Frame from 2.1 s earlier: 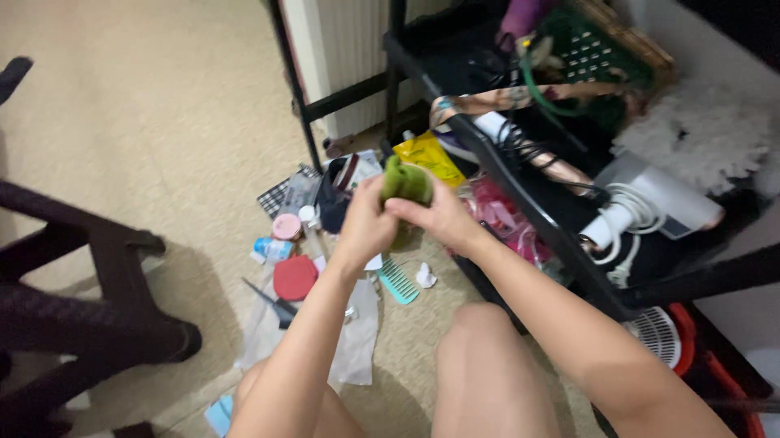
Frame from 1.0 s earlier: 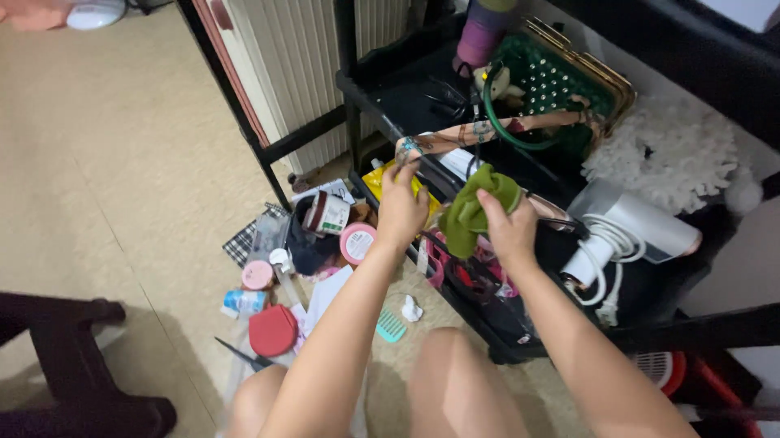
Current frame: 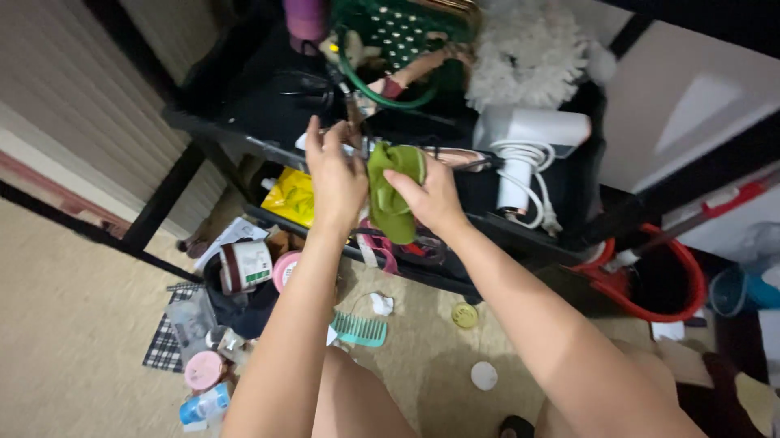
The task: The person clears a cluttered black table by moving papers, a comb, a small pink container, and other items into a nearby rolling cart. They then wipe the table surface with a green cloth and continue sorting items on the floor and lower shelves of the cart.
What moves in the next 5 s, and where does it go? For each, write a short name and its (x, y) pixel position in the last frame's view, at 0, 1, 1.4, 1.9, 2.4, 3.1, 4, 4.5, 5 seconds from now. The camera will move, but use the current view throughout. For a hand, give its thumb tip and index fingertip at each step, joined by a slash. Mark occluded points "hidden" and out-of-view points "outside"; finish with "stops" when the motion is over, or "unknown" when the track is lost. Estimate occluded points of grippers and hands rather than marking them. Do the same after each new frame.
green cloth: (394, 189) (344, 163) (382, 164) (322, 164) (316, 195) (325, 187) (321, 164) (327, 81) (255, 107)
white hair dryer: (526, 144) (537, 132) (545, 128) (546, 125) (525, 119) stops
rose gold hair straightener with black cord: (427, 156) (427, 156) (427, 156) (427, 156) (390, 139) (426, 160) stops
left hand: (353, 156)/(343, 124) (350, 191)/(322, 164) (380, 187)/(366, 155) (340, 184)/(299, 162) (330, 216)/(293, 197) (337, 211)/(302, 185) (335, 187)/(303, 146) (250, 181)/(213, 159) (219, 233)/(192, 219)
right hand: (392, 172)/(393, 159) (498, 189)/(560, 126) (514, 174)/(579, 135) (490, 168)/(530, 117) (393, 169)/(379, 109) (405, 125)/(420, 101) (333, 136)/(316, 158) (318, 121)/(324, 81) (244, 132)/(250, 108)

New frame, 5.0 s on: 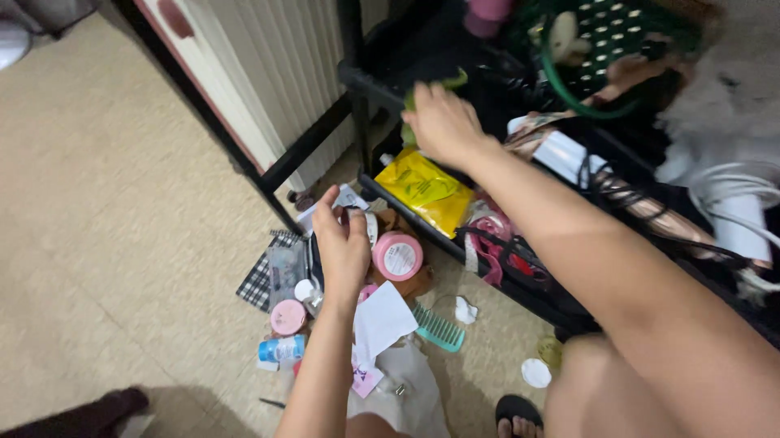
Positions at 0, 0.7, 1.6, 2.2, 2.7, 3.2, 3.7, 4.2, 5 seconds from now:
green cloth: (429, 97) (470, 113) (446, 42) (420, 61) (422, 5) (409, 84) (473, 139) (539, 164) (480, 142)
left hand: (357, 212)/(335, 189) (434, 113)/(397, 84) (424, 116)/(381, 74) (423, 113)/(378, 71) (424, 114)/(378, 70) (409, 119)/(377, 74) (409, 106)/(371, 73) (460, 142)/(412, 105) (454, 149)/(413, 111)
right hand: (410, 119)/(422, 97) (471, 128)/(468, 132) (429, 55)/(452, 22) (437, 44)/(429, 30) (405, 34)/(401, 20) (406, 105)/(395, 103) (465, 151)/(484, 145) (542, 177)/(563, 186) (475, 158)/(494, 160)

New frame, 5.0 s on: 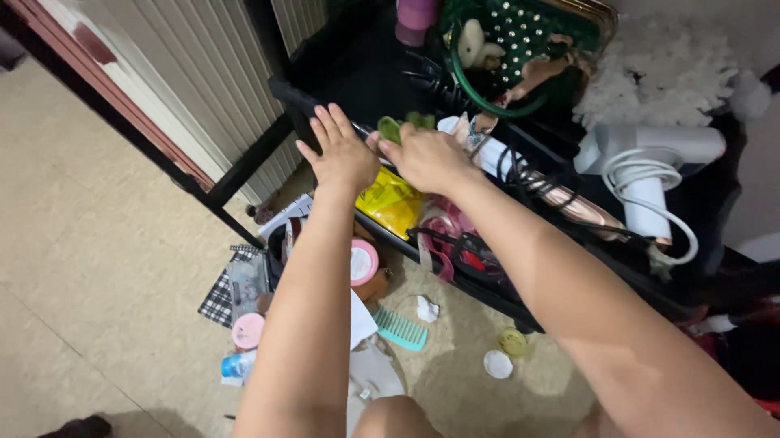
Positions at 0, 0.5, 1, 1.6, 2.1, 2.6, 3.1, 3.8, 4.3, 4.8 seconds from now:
green cloth: (400, 125) (456, 179) (370, 148) (352, 341) (338, 357) stops
white jar with brown lid: (308, 241) (308, 241) (308, 241) (308, 241) (302, 231) (308, 224) (318, 228) (308, 223) (296, 288) (317, 294)
large pink jar: (362, 262) (362, 262) (362, 262) (362, 262) (362, 262) (362, 262) (362, 262) (362, 262) (351, 259) (324, 274)
left hand: (371, 136)/(327, 105) (352, 207)/(314, 199) (266, 298)/(234, 294) (264, 339)/(251, 326) (280, 347)/(253, 334) (293, 342)/(241, 330) (303, 307)/(260, 299) (284, 287)/(276, 285) (279, 306)/(282, 296) (283, 308)/(293, 298)
right hand: (385, 143)/(409, 142) (453, 233)/(443, 185) (382, 189)/(358, 170) (331, 330)/(336, 313) (313, 263)/(289, 230) (318, 260)/(297, 232) (332, 262)/(307, 235) (304, 265)/(288, 231) (351, 277)/(347, 220) (338, 288)/(330, 223)

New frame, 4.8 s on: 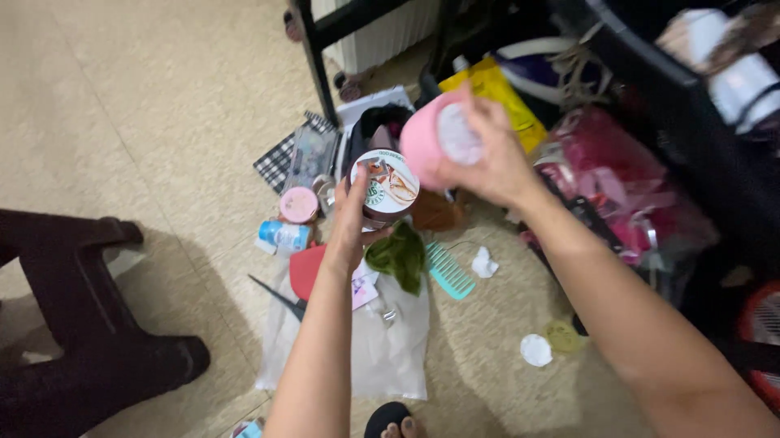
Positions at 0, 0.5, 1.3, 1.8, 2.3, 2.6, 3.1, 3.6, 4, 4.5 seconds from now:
white jar with brown lid: (385, 186) (457, 170) hidden hidden hidden hidden hidden hidden hidden hidden
large pink jar: (439, 140) (525, 82) hidden hidden hidden hidden hidden hidden hidden hidden
left hand: (361, 168)/(366, 171) (395, 108)/(424, 120) unknown
right hand: (438, 173)/(463, 88) (493, 218)/(596, 37) unknown

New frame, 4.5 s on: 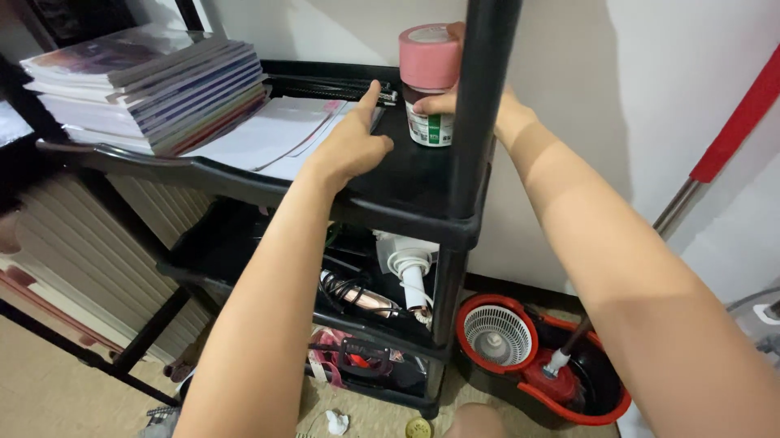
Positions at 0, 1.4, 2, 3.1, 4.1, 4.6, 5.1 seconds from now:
brown fabric pouch: (289, 383) (289, 383) (289, 383) (289, 383) (289, 383) (289, 383) (262, 379)
left hand: (388, 148)/(371, 81) (364, 107)/(374, 98) (256, 215)/(244, 193) outside outside outside (251, 413)/(251, 400)
right hand: (417, 111)/(441, 34) (494, 97)/(494, 88) (326, 222)/(305, 208) (238, 400)/(236, 389) (286, 395)/(283, 375) (304, 392)/(301, 366) (293, 397)/(285, 394)

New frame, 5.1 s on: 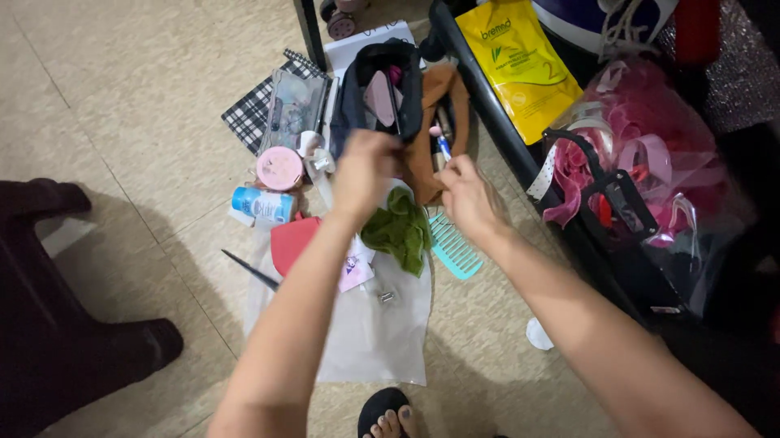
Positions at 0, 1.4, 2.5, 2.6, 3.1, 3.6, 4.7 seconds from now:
small round pink compact: (279, 168) (283, 161) (404, 90) (406, 94) (392, 93) stops
brown fabric pouch: (436, 134) (447, 126) (452, 134) (452, 134) (452, 134) (452, 134) (438, 140)
left hand: (382, 165)/(391, 148) (297, 177)/(275, 137) (330, 138)/(331, 120) (309, 153)/(303, 130) (294, 139)/(267, 117) (354, 95)/(362, 79) (290, 166)/(274, 155)
right hand: (449, 195)/(439, 179) (440, 169)/(439, 152) (414, 116)/(413, 103) (404, 137)/(404, 108) (407, 156)/(417, 116) (409, 161)/(421, 123) (459, 159)/(471, 144)

